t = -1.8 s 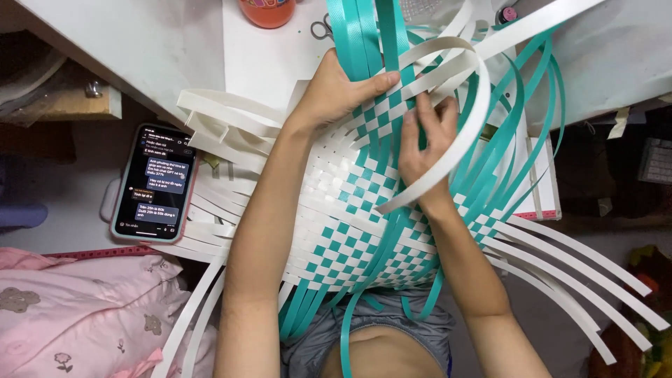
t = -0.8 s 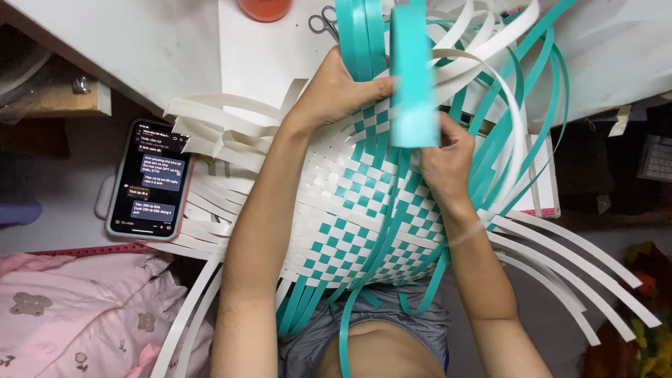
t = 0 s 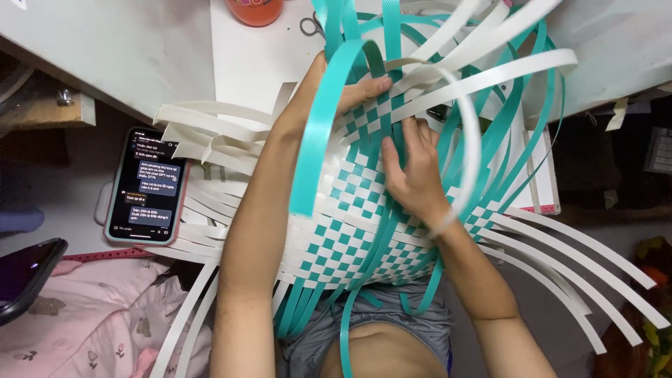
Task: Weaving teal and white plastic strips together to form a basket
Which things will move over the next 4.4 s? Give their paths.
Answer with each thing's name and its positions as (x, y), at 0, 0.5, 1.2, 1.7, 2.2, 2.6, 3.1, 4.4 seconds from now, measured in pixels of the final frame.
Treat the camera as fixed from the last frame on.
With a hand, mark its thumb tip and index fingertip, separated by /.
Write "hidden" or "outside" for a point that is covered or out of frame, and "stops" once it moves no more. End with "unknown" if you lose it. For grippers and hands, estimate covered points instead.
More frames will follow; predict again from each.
left hand: (392, 80)/(370, 87) (373, 91)/(384, 71) (376, 90)/(372, 79) (379, 89)/(367, 85) (380, 83)/(379, 58) (379, 84)/(378, 58) (367, 83)/(363, 67) (384, 82)/(395, 54)
right hand: (386, 141)/(392, 114) (373, 97)/(377, 81) (365, 102)/(373, 97) (387, 176)/(408, 178) (330, 305)/(331, 279) (439, 160)/(433, 139) (386, 126)/(385, 133) (366, 110)/(368, 89)

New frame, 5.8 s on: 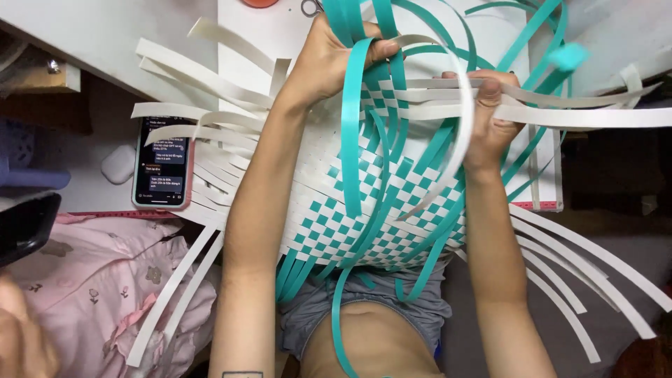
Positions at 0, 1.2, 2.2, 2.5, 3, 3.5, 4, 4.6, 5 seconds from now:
teal and white woven strip basket: (370, 183) (361, 179) (356, 183) (357, 179) (354, 182) (350, 184) (355, 184) (348, 188) (348, 186)
left hand: (400, 46)/(353, 64) (384, 43)/(391, 39) (414, 103)/(453, 104) (425, 79)/(423, 75) (384, 61)/(379, 65) (383, 84)/(383, 64) (414, 100)/(432, 94) (416, 108)/(408, 115) (423, 111)/(429, 96)
right hand: (492, 80)/(473, 80) (422, 114)/(431, 96) (406, 125)/(407, 121) (399, 139)/(411, 132) (413, 140)/(413, 144) (408, 167)/(404, 168) (411, 165)/(429, 169) (406, 168)/(403, 147) (400, 158)/(395, 148)

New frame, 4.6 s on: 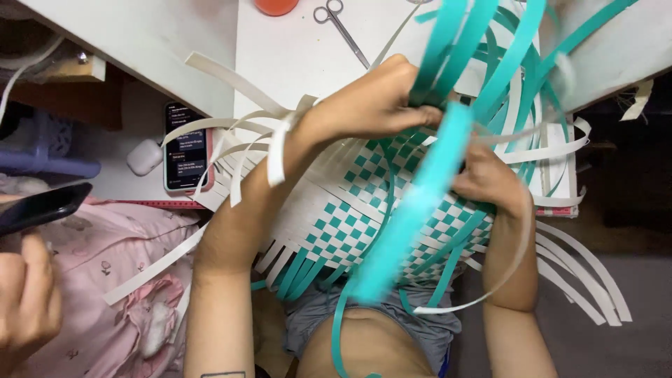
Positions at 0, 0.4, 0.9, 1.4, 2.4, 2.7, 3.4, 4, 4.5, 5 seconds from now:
teal and white woven strip basket: (370, 195) (370, 194) (369, 195) (366, 197) (365, 194) (361, 200) (362, 210) (364, 204) stops
left hand: (447, 119)/(438, 125) (455, 122)/(462, 108) (370, 104)/(398, 86) (386, 183)/(402, 155) (422, 188)/(429, 168) (414, 185)/(420, 173) (414, 188)/(412, 184) (431, 192)/(434, 176) (435, 196)/(439, 162) (428, 190)/(435, 183)
right hand: (431, 180)/(430, 158) (426, 169)/(421, 159) (430, 174)/(445, 175) (427, 177)/(449, 181) (450, 165)/(467, 167) (444, 141)/(457, 143) (463, 193)/(473, 206) (447, 181)/(459, 187) (466, 179)/(474, 187) (475, 167)/(482, 196)

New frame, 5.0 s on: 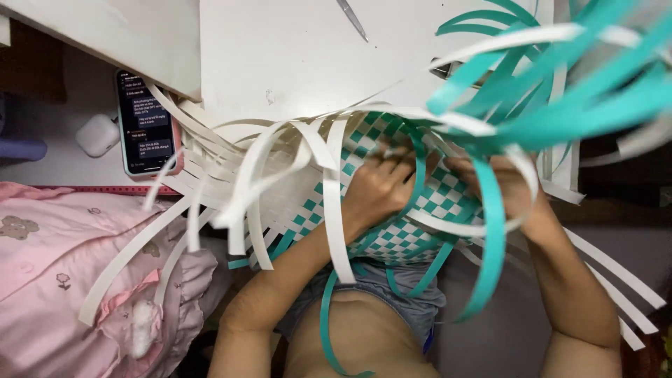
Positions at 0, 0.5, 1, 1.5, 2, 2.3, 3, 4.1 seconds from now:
left hand: (419, 172)/(426, 164) (438, 183)/(448, 147) (440, 185)/(445, 143) (443, 188)/(450, 144) (444, 189)/(450, 143) (445, 188)/(450, 143) (441, 188)/(448, 141) (437, 179)/(443, 138)
right hand: (470, 147)/(475, 179) (447, 152)/(471, 162) (455, 154)/(479, 169) (465, 164)/(479, 173) (453, 155)/(486, 169) (454, 147)/(478, 159) (481, 180)/(507, 179) (478, 170)/(473, 172)

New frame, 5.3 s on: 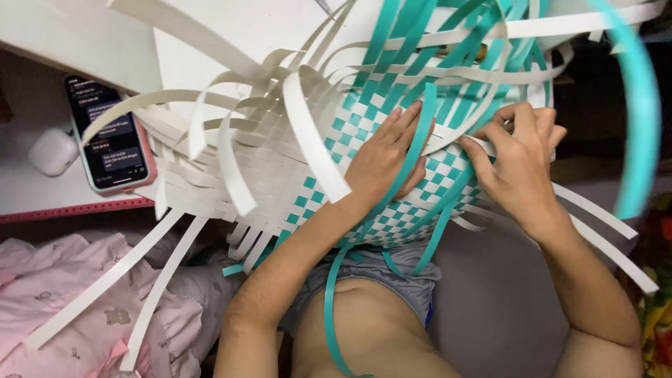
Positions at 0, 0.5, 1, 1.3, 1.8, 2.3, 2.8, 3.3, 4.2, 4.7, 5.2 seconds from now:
teal and white woven strip basket: (342, 161) (341, 162) (349, 162) (354, 167) (353, 168) (354, 166) (354, 167) (351, 164) stops
left hand: (425, 155)/(427, 111) (402, 129)/(423, 108) (421, 142)/(423, 110) (421, 143)/(430, 114) (420, 141)/(430, 111) (422, 141)/(426, 104) (410, 132)/(420, 108) (404, 131)/(424, 105) (409, 130)/(425, 110) (401, 131)/(421, 106) (395, 141)/(421, 107)
right hand: (462, 138)/(479, 142) (464, 133)/(480, 145) (535, 154)/(537, 157) (526, 151)/(536, 170) (530, 162)/(533, 176) (573, 184)/(568, 195) (476, 168)/(472, 165) (453, 116)/(437, 118) (448, 143)/(436, 129) (455, 103)/(464, 93) (455, 105)/(454, 99)

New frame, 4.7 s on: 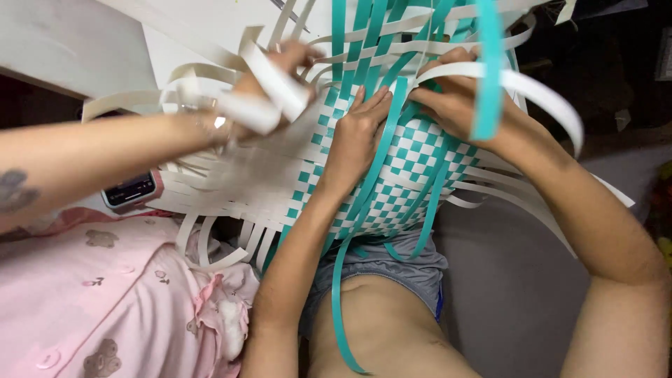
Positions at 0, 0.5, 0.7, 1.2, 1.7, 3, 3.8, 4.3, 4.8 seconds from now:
left hand: (382, 119)/(396, 93) (379, 130)/(396, 95) (383, 126)/(398, 96) (344, 63)/(400, 22) (385, 88)/(424, 63) (451, 82)/(469, 67) (414, 69)/(444, 54) (363, 34)/(352, 38) (367, 82)/(349, 72)
right hand: (426, 86)/(433, 76) (426, 88)/(425, 82) (414, 103)/(425, 83) (414, 99)/(425, 79) (424, 105)/(422, 102) (462, 87)/(459, 66) (421, 111)/(426, 102) (425, 120)/(427, 122) (426, 128)/(423, 129)

